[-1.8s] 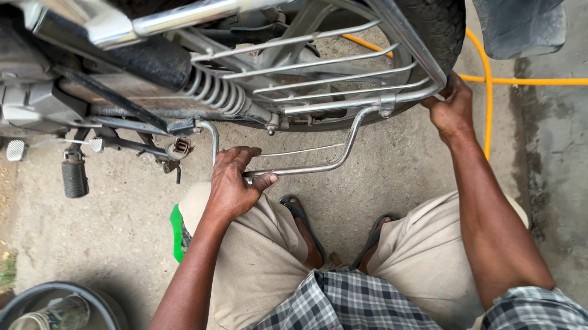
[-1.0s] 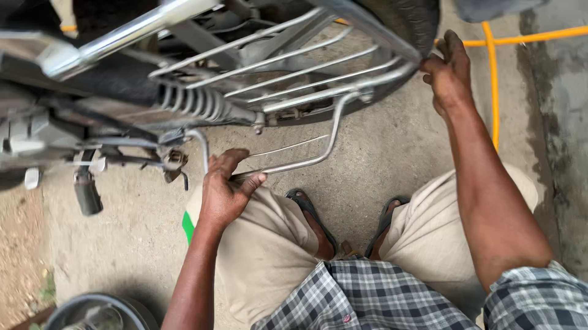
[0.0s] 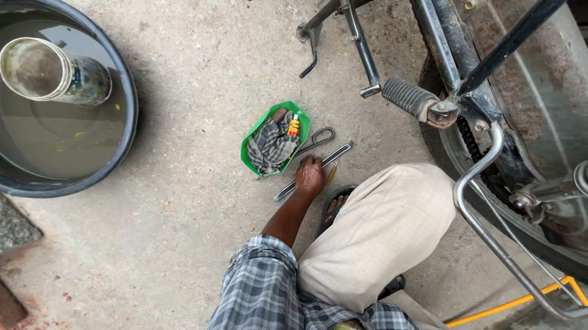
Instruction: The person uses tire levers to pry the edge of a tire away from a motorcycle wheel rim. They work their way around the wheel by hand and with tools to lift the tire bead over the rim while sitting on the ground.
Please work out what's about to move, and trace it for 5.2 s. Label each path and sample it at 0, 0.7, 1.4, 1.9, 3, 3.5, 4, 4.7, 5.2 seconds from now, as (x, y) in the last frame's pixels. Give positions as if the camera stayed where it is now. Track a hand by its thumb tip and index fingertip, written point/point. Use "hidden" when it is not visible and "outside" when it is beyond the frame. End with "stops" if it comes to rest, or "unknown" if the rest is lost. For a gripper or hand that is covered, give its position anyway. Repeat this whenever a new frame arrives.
small yellow-handled tool: (332, 172) (402, 192) (495, 217) hidden hidden hidden hidden (535, 179) (536, 182)
motorcycle rear wheel with tire: (528, 174) (528, 174) outside (581, 139) (571, 148) (566, 144) (569, 142) (577, 140) (574, 140)
left hand: (321, 171)/(320, 162) (306, 143)/(305, 139) (496, 223)/(490, 215) (540, 189)/(525, 183) (546, 186)/(532, 177) (547, 187)/(533, 177) (548, 190)/(535, 177) (548, 182)/(535, 169) (556, 195)/(538, 178)

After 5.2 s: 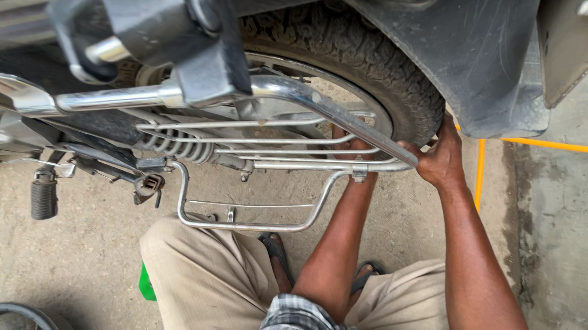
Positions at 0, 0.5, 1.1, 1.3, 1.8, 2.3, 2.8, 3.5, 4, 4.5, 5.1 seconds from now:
left hand: (356, 125)/(343, 120) (345, 125)/(332, 120) (343, 126)/(338, 123) unknown

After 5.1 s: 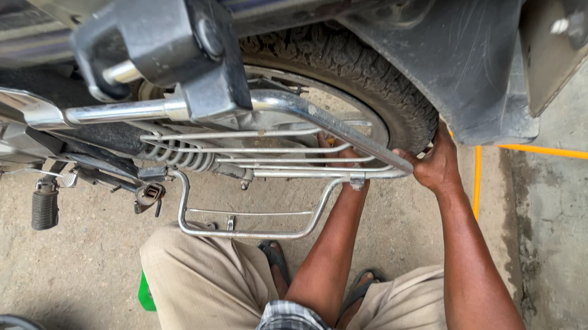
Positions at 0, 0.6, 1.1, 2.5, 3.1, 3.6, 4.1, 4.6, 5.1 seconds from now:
small yellow-handled tool: hidden hidden hidden (378, 136) (367, 142) (380, 143) (374, 139) (369, 151) (368, 156)
motorcycle rear wheel with tire: (280, 110) (281, 110) (279, 109) (274, 105) (279, 108) (278, 104) (295, 107) (279, 109) (282, 109)
right hand: (389, 150)/(425, 109) (390, 149)/(422, 114) (390, 151)/(424, 116) (398, 146)/(426, 113) (395, 146)/(424, 118) (398, 151)/(432, 117) (406, 133)/(433, 107) (397, 154)/(425, 123) (403, 156)/(435, 122)

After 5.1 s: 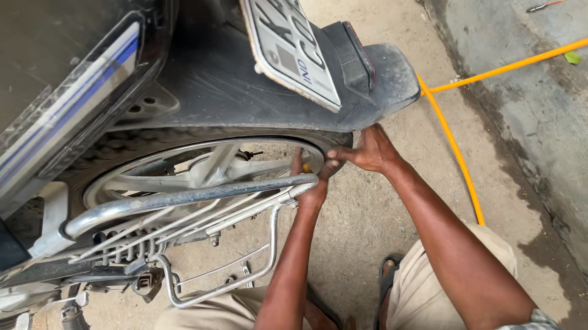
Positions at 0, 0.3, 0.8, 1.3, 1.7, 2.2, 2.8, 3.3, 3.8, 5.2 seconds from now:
small yellow-handled tool: (306, 168) (309, 153) (304, 165) (309, 160) (314, 154) (311, 160) (308, 221) (306, 219) (312, 232) (313, 224)
motorcycle rear wheel with tire: (204, 179) (203, 184) (198, 181) (207, 182) (214, 177) (201, 176) (205, 178) (206, 176) (209, 175) (213, 167)
left hand: (335, 158)/(302, 143) (330, 141)/(308, 133) (333, 159)/(300, 144) (334, 156)/(313, 144) (336, 147)/(315, 141) (336, 159)/(307, 154) (326, 218)/(309, 207) (322, 216)/(310, 208) (327, 226)/(320, 220) (312, 216)/(325, 210)
right hand: (327, 157)/(343, 109) (316, 143)/(331, 110) (323, 153)/(343, 104) (323, 156)/(341, 112) (318, 144)/(338, 111) (319, 147)/(339, 125) (320, 153)/(339, 121) (316, 145)/(336, 112) (315, 146)/(334, 112) (317, 145)/(339, 102)

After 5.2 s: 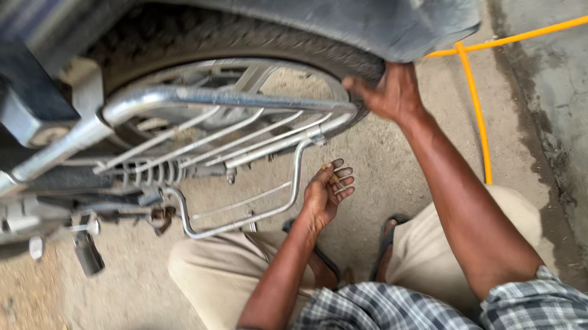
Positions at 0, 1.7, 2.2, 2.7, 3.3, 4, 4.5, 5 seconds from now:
small yellow-handled tool: (329, 174) (357, 165) (412, 144) (428, 124) (427, 133) stops
motorcycle rear wheel with tire: (230, 103) (221, 195) (221, 195) (221, 195) (245, 83) (232, 93) (237, 97) (240, 90)
right hand: (349, 86)/(382, 39) (361, 167)/(358, 169) (418, 151)/(419, 149) (420, 126)/(421, 125) (363, 82)/(387, 21) (362, 100)/(380, 36) (360, 98)/(375, 40) (359, 90)/(373, 35)

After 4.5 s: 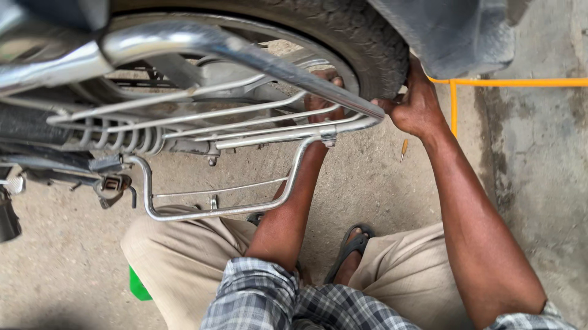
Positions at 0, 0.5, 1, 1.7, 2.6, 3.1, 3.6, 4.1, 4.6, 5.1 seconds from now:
motorcycle rear wheel with tire: (239, 69) (246, 63) (263, 121) stops
grey checked rag: (143, 274) (143, 274) (143, 274) (143, 263) outside stops
orange and brown sanding block: hidden hidden (156, 231) (156, 231) (165, 240) (177, 236) (216, 295) (235, 282) stops
left hand: (339, 77)/(337, 79) (346, 121)/(339, 125) (77, 302)/(82, 296) (154, 267)/(144, 258) (167, 262)/(155, 257) (160, 260)/(163, 260) (199, 319)/(197, 320) (193, 266)/(192, 259) (193, 256)/(192, 245) (194, 257)/(192, 241)
right hand: (370, 104)/(398, 52) (371, 96)/(398, 47) (344, 148)/(369, 117) (389, 179)/(406, 160) (387, 199)/(399, 187) (393, 207)/(404, 193) (397, 216)/(412, 203) (399, 220)/(413, 208) stops

